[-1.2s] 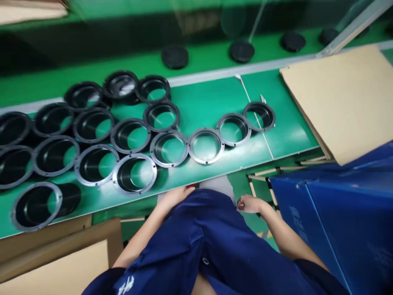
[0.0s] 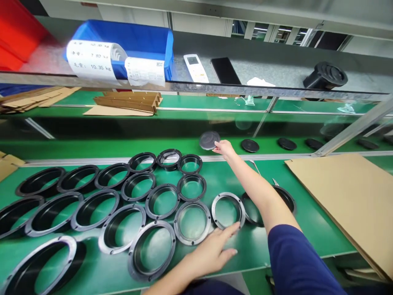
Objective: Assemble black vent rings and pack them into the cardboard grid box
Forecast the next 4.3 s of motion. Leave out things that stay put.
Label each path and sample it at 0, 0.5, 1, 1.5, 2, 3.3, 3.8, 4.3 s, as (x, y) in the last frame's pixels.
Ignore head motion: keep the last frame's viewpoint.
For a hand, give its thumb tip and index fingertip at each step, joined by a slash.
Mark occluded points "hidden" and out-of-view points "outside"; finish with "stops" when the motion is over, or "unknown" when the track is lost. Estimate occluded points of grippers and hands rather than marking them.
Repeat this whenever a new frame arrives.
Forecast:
round black louvered vent cover: (209, 141) (220, 209) (217, 223) (223, 223) (227, 223) (289, 192) (287, 194) (290, 193)
left hand: (233, 256)/(238, 223) (197, 204)/(213, 193) (194, 205)/(213, 198) (201, 202)/(222, 201) (205, 201)/(227, 202) (271, 255)/(277, 251) (268, 250)/(274, 247) (264, 247)/(270, 247)
right hand: (213, 143)/(218, 144) (236, 223)/(236, 218) (235, 225)/(225, 211) (249, 213)/(229, 207) (255, 217)/(236, 202) (282, 197)/(287, 179) (281, 182)/(280, 174) (304, 194)/(300, 190)

